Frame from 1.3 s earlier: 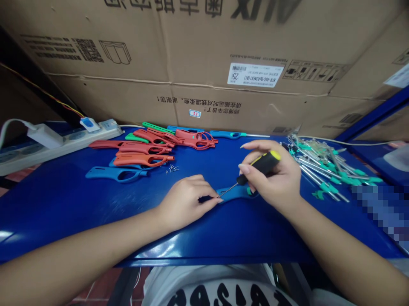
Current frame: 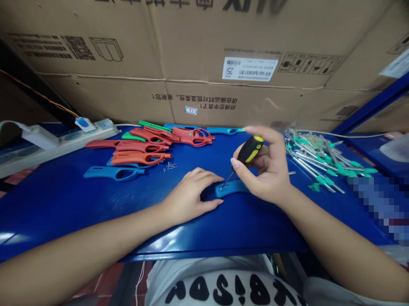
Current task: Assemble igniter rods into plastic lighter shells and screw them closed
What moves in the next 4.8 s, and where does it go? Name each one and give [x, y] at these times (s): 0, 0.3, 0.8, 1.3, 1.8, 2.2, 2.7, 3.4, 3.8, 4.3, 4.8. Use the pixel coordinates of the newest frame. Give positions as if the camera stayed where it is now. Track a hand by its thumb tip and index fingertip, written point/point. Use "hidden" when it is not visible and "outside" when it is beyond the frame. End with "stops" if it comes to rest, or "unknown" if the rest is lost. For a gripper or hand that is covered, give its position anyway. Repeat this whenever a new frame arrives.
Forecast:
black and yellow screwdriver: [247, 153] [244, 156] [243, 159] [235, 158] [231, 158] [235, 161] [246, 164] [241, 158] [241, 157] [237, 162] [238, 164]
left hand: [222, 202]/[225, 183] [224, 203]/[229, 185] [224, 201]/[228, 184] [222, 201]/[225, 186] [223, 201]/[221, 191] stops
right hand: [233, 164]/[245, 132] [231, 167]/[239, 135] [230, 170]/[237, 139] [231, 174]/[227, 139] [234, 169]/[223, 140] [246, 160]/[226, 139] [232, 176]/[230, 151] [236, 162]/[233, 138] [234, 161]/[232, 140] [242, 160]/[227, 142] [241, 165]/[226, 149]

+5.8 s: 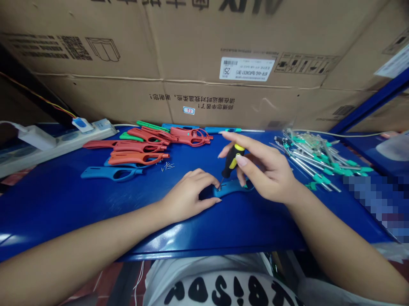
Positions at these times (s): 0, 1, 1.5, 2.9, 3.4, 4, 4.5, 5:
black and yellow screwdriver: [232, 160] [227, 160] [232, 163] [234, 165] [233, 167] [233, 168] [234, 168] [251, 164]
right hand: [239, 161]/[221, 138] [237, 159]/[219, 142] [230, 167]/[219, 149] [241, 162]/[222, 155] [235, 170]/[218, 157] [232, 173]/[217, 155] [235, 170]/[218, 154] [227, 171]/[236, 159]

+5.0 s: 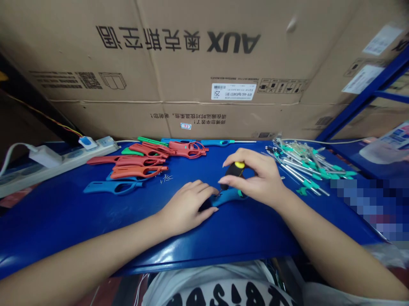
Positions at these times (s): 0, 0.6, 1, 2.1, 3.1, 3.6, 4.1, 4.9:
black and yellow screwdriver: [233, 173] [279, 150] [280, 167] [282, 166] stops
blue lighter with metal rod: [229, 196] [237, 185] [223, 141] [221, 140] [216, 142] stops
red lighter shell half: [187, 150] [187, 150] [187, 150] [187, 150] [195, 152] [229, 176] [230, 175] [213, 187]
left hand: [217, 210]/[219, 198] [216, 184]/[221, 185] [203, 142]/[210, 138] [210, 140]/[210, 139] [198, 154]/[193, 156] [225, 180]/[223, 181] [205, 154]/[206, 154] [203, 194]/[209, 183]
right hand: [219, 180]/[226, 170] [276, 153]/[270, 149] [276, 171]/[268, 166] [273, 165]/[272, 162] [255, 166]/[250, 170] [237, 179]/[228, 172] [238, 185]/[246, 183] [226, 197]/[226, 191]

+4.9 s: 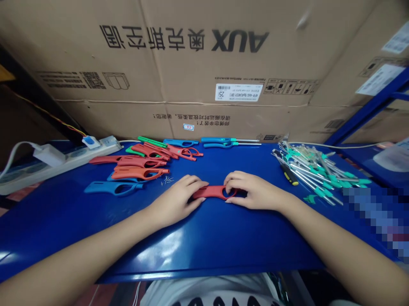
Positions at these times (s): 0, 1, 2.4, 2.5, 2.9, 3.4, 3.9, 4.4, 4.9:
red lighter shell half: [214, 191] [229, 169] [215, 183] [215, 183] [214, 183] stops
red lighter shell half: [214, 195] [225, 192] [216, 201] stops
left hand: [204, 198]/[211, 187] [204, 195]/[209, 185] [201, 200]/[211, 195] [201, 198]/[212, 194] [198, 198]/[207, 196] [206, 207]/[208, 198] [201, 204]/[203, 198] stops
right hand: [228, 202]/[228, 196] [244, 164]/[243, 168] [237, 195]/[228, 191] [237, 195]/[228, 191] [235, 194]/[226, 191] [301, 165]/[298, 162] [299, 172]/[302, 171] [303, 166]/[305, 166] [302, 175]/[305, 175]

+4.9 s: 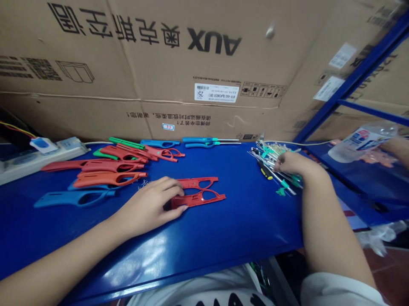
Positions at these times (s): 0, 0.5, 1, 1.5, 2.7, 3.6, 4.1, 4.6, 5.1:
igniter rod with wires: hidden hidden [257, 145] [210, 184] [212, 183] [216, 194] [216, 198] stops
left hand: [184, 206]/[182, 200] [184, 206]/[182, 201] [175, 207]/[176, 201] [180, 195]/[183, 184] [182, 201]/[191, 186] [183, 197]/[189, 192] [184, 200]/[193, 195] stops
right hand: [275, 171]/[277, 171] [274, 161]/[279, 162] [254, 147]/[252, 148] [208, 190]/[209, 188] [213, 187]/[209, 189] [217, 198]/[217, 198] [220, 200]/[222, 202] [219, 199]/[226, 205] [207, 201]/[205, 198]

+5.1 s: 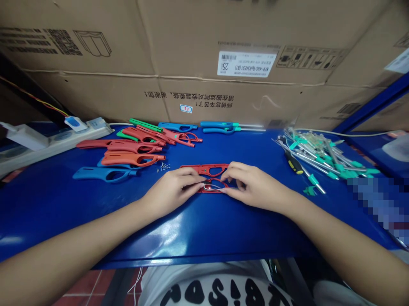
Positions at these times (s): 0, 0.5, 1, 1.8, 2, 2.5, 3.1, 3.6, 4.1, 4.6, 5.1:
left hand: [202, 185]/[209, 183] [201, 184]/[204, 183] [201, 186]/[206, 187] [200, 188]/[203, 188] [202, 193]/[206, 189] [207, 198]/[215, 185] [208, 199]/[213, 193] [208, 199]/[214, 191] [209, 198]/[217, 188] [205, 197]/[212, 190] [204, 197]/[215, 193]

